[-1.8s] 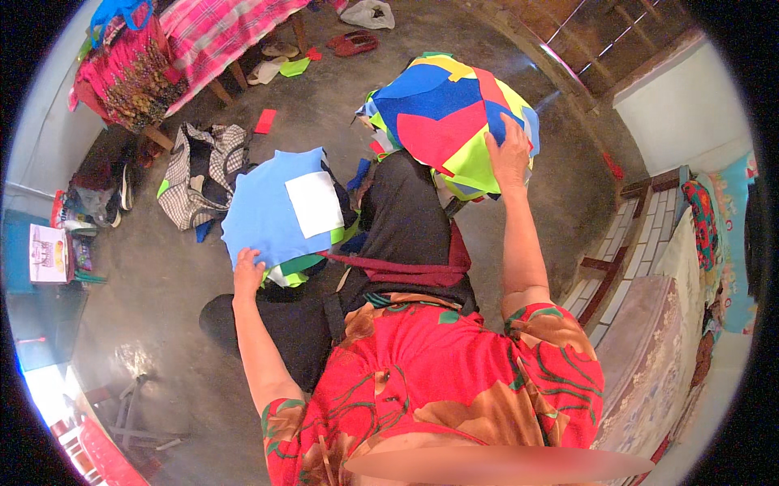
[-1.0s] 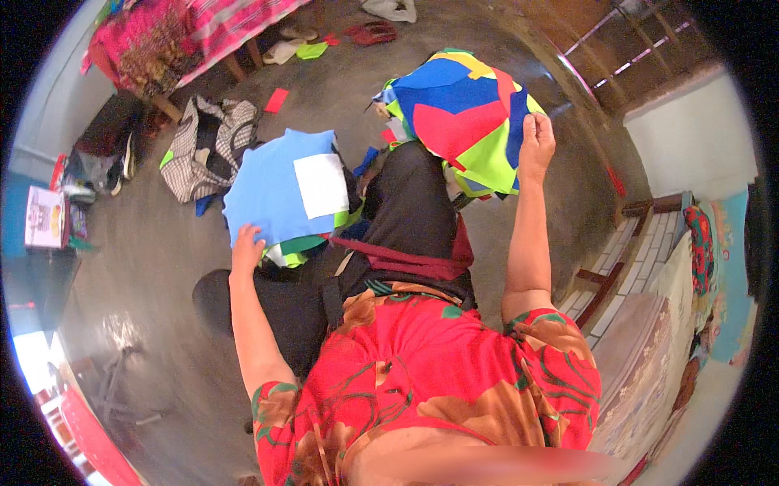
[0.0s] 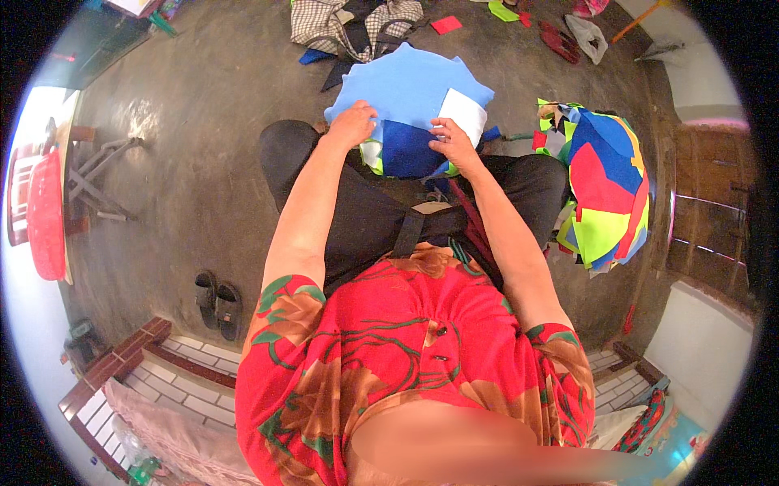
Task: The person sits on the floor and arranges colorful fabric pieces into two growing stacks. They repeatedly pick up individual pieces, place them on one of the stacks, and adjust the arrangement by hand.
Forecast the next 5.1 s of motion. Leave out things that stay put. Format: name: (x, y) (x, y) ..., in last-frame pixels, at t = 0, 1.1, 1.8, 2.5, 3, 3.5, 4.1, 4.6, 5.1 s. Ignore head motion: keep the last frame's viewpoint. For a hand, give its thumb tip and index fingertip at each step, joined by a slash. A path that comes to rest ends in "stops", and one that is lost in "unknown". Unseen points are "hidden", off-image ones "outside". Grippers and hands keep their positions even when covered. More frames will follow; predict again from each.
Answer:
dark blue fabric piece: (605, 129) (605, 129) (598, 125) (393, 130) (377, 123) stops
left hand: (372, 127)/(374, 118) (359, 128)/(362, 116) (363, 124)/(366, 114) (369, 77)/(386, 91) (364, 95)/(356, 94) (364, 110)/(367, 107) (367, 112)/(367, 109) (364, 110)/(364, 107) (352, 114)/(355, 105)
right hand: (432, 141)/(432, 125) (562, 140)/(567, 131) (617, 129)/(619, 131) (394, 97)/(393, 104) (399, 128)/(402, 110) (402, 146)/(394, 129) (402, 148)/(395, 137) (399, 146)/(395, 132) (395, 137)/(391, 126)

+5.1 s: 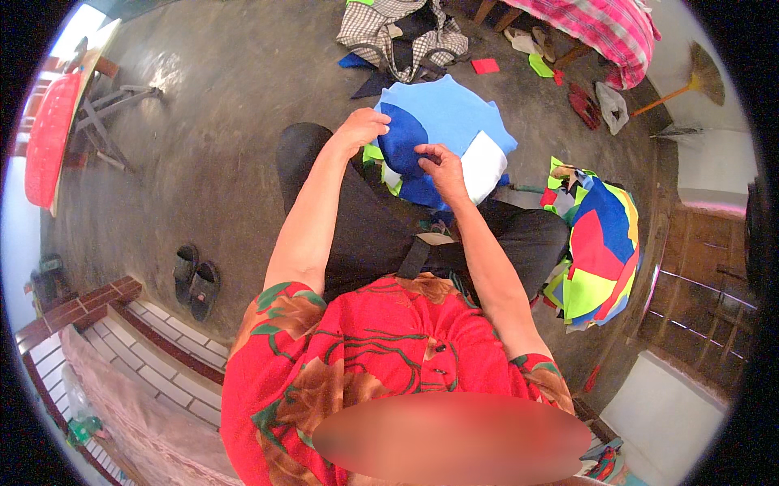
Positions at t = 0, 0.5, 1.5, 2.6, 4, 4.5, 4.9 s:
wide red fabric piece: (588, 243) (588, 243) (588, 243) (588, 243) (594, 255) (591, 221) (448, 194)
left hand: (385, 130)/(388, 122) (376, 139)/(380, 129) (384, 155)/(397, 138) (385, 152)/(396, 137) (385, 152)/(395, 136) (390, 152)/(397, 136) (397, 152)/(403, 137)
right hand: (419, 163)/(417, 152) (424, 169)/(419, 157) (558, 220)/(592, 211) (566, 249)/(598, 249) (599, 267)/(602, 259) (608, 234)/(604, 212) (473, 183)/(454, 176)

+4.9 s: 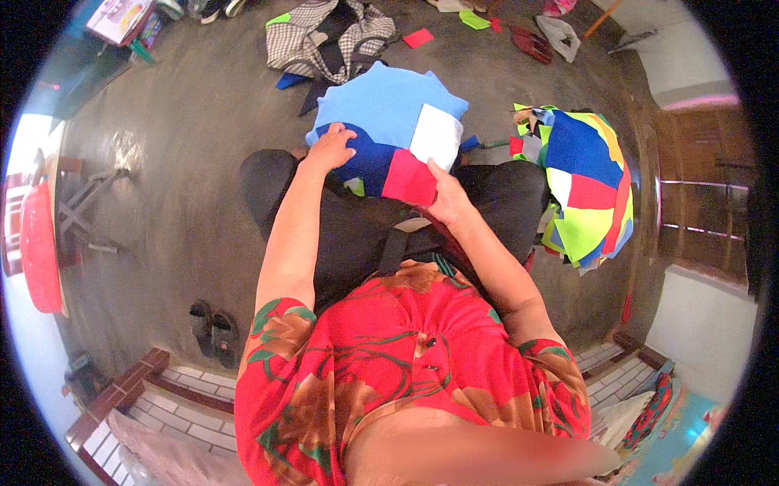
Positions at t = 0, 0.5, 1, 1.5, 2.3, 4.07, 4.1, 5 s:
wide red fabric piece: (410, 177) (391, 146) (394, 149) (385, 143) (396, 150) stops
long red fabric strip: (618, 211) (618, 211) (618, 211) (618, 211) (618, 211) (405, 105) stops
left hand: (351, 153)/(353, 137) (346, 151)/(354, 136) (346, 155)/(351, 137) (340, 153)/(344, 136) (334, 153)/(339, 135) (355, 153)/(354, 137) (354, 153)/(353, 137) (341, 150)/(343, 135)
right hand: (430, 158)/(410, 158) (396, 157)/(395, 139) (420, 157)/(429, 132) (391, 174)/(392, 150) (609, 212)/(627, 208) (426, 131)/(424, 129) (427, 131)/(427, 128) (477, 146)/(484, 129)

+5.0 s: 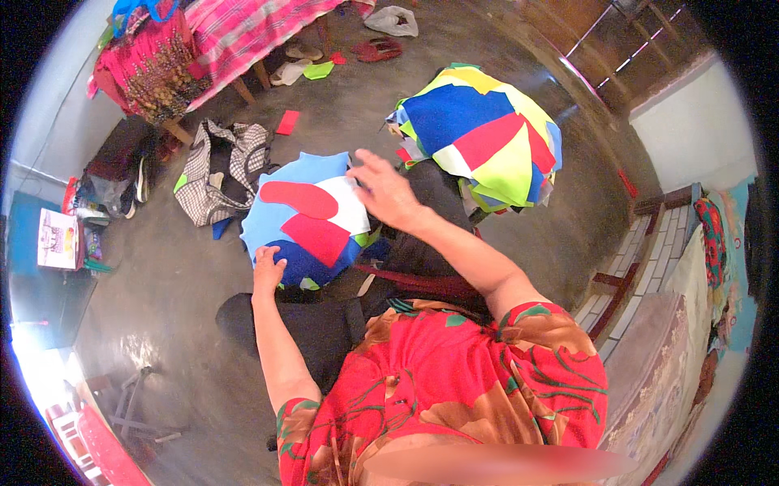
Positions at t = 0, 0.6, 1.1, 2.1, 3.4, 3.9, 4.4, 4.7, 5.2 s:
yellow triangular fabric piece: (477, 80) (477, 80) (467, 78) (340, 243) (281, 222) stops
left hand: (284, 262)/(277, 249) (281, 264)/(275, 251) (282, 263)/(276, 253) (325, 245)/(327, 226) (275, 236)/(277, 239) (276, 251)/(268, 254) (288, 251)/(281, 238) stops
right hand: (361, 190)/(355, 173) (486, 92)/(492, 83) (482, 83)/(486, 85) (339, 214)/(337, 224) (341, 213)/(344, 217) (341, 215)/(343, 221) (334, 220)/(335, 222) (349, 205)/(348, 202) (447, 151)/(447, 116)

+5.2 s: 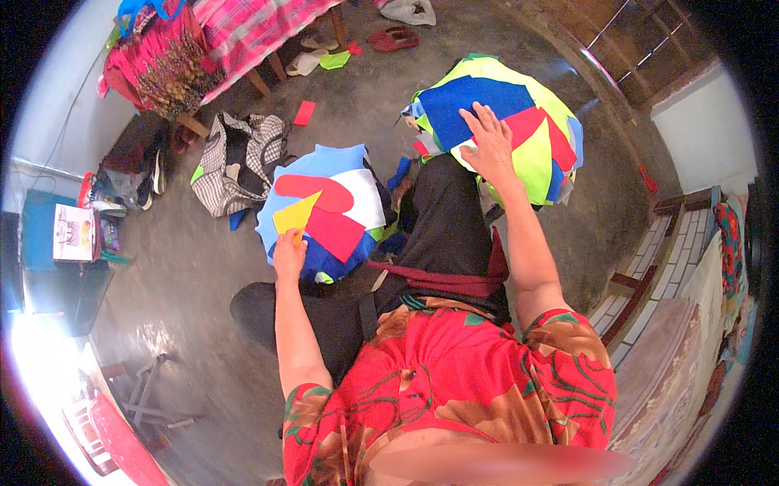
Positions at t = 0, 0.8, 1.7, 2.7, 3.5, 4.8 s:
dark blue fabric piece: (456, 109) (460, 96) (330, 246) (277, 215) (263, 171) (281, 211)
left hand: (305, 243)/(296, 231) (304, 241)/(297, 231) (335, 236)/(342, 236) (279, 228)/(279, 227) (253, 182)/(255, 172) (279, 236)/(269, 231)
right hand: (466, 146)/(465, 111) (466, 115)/(468, 106) (350, 248)/(341, 237) (361, 247)/(357, 243) stops

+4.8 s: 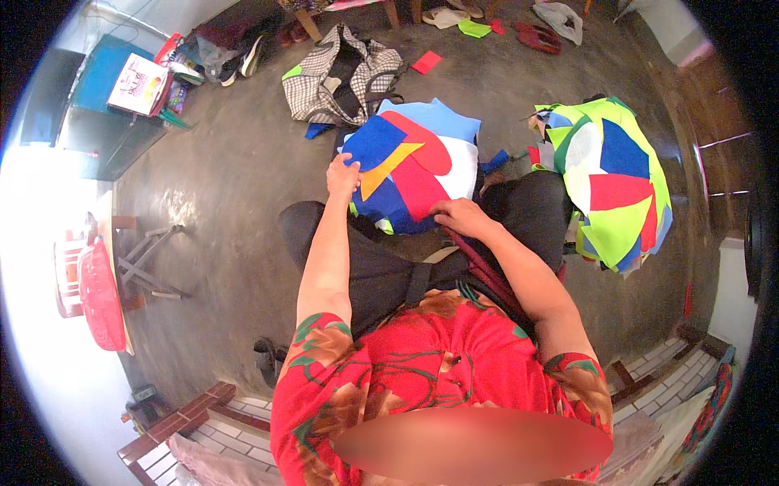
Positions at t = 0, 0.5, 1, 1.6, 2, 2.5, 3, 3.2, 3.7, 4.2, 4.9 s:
lime green fabric piece: (617, 231) (617, 231) (617, 231) (617, 231) (617, 231) (617, 231) (617, 231) (617, 231) (617, 231) (617, 231) (638, 219)
left hand: (359, 164)/(351, 155) (371, 175)/(365, 164) stops
right hand: (437, 220)/(434, 212) (429, 222)/(426, 213) (440, 210)/(435, 202) (591, 241)/(627, 230) (583, 238)/(616, 225) (582, 243)/(615, 226) (586, 234)/(615, 224) (588, 234)/(613, 224) (590, 233)/(615, 224) (590, 234)/(615, 223) (622, 237)/(631, 225)

